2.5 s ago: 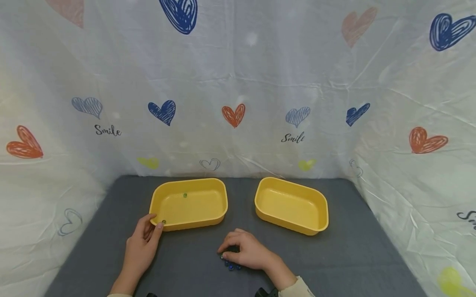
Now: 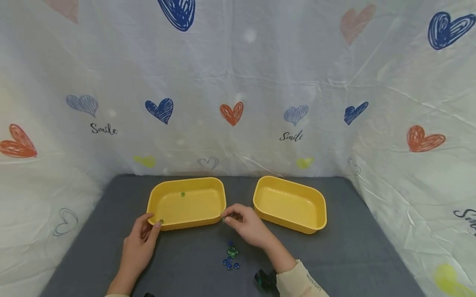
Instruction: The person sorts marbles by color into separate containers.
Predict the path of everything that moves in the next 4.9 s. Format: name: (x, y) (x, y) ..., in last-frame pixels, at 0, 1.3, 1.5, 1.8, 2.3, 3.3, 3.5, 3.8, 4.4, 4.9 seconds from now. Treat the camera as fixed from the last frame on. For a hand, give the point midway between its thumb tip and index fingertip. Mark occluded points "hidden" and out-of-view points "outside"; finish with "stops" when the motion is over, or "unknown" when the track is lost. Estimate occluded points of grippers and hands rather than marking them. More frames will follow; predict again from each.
green glass marble: (224, 220) (205, 198) (190, 216) (190, 216) (190, 216) hidden hidden hidden hidden hidden
right hand: (221, 219) (207, 196) (206, 196) (206, 198) (206, 199) (222, 227) (226, 235) (228, 245) (227, 249) (227, 251)

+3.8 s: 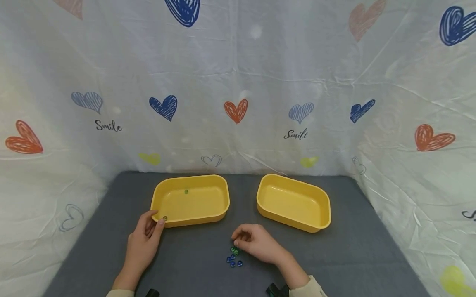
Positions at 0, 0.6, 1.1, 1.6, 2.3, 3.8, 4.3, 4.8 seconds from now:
green glass marble: (236, 246) (235, 246) (234, 246) (234, 243) (232, 226) (214, 197) (210, 196) (204, 205)
right hand: (231, 242) (230, 247) (231, 249) (233, 244) (230, 226) (212, 198) stops

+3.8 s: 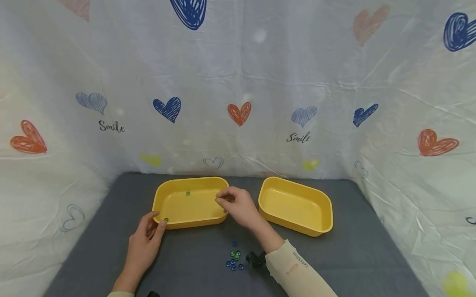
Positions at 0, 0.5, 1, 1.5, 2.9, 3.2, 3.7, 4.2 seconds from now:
green glass marble: (216, 199) (212, 198) (206, 207) (199, 216) hidden hidden hidden hidden
right hand: (214, 199) (210, 199) (211, 199) (212, 201) (234, 245) (235, 251) (235, 254) (234, 255)

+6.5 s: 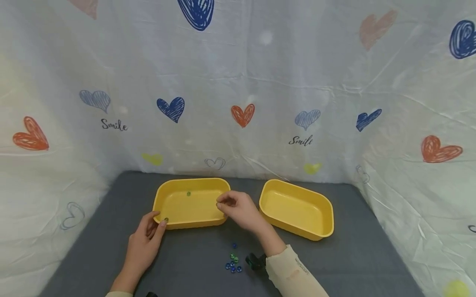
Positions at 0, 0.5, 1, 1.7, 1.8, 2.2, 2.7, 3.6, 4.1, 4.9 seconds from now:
green glass marble: (217, 203) (214, 199) (203, 208) (187, 220) (187, 220) hidden hidden hidden hidden hidden
right hand: (215, 204) (212, 201) (213, 201) (214, 207) (215, 210) (223, 227) (226, 249) (228, 256) stops

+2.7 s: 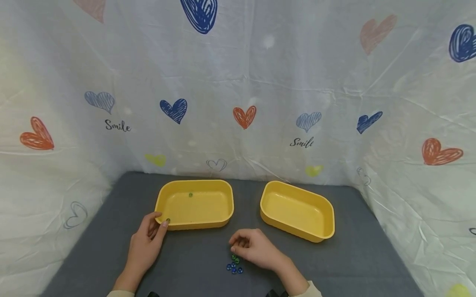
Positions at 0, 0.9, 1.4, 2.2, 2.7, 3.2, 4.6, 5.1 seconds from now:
green glass marble: (234, 257) hidden hidden hidden hidden hidden (224, 206) (212, 199)
right hand: (227, 249) (229, 257) (228, 260) (228, 260) (227, 261) (226, 258) (219, 208) (210, 203)

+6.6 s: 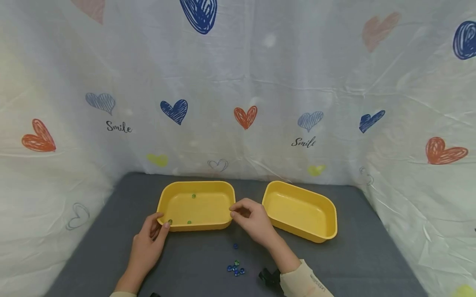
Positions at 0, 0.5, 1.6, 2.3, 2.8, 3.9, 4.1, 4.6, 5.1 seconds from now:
right hand: (228, 213) (232, 243) (232, 262) (233, 261) stops

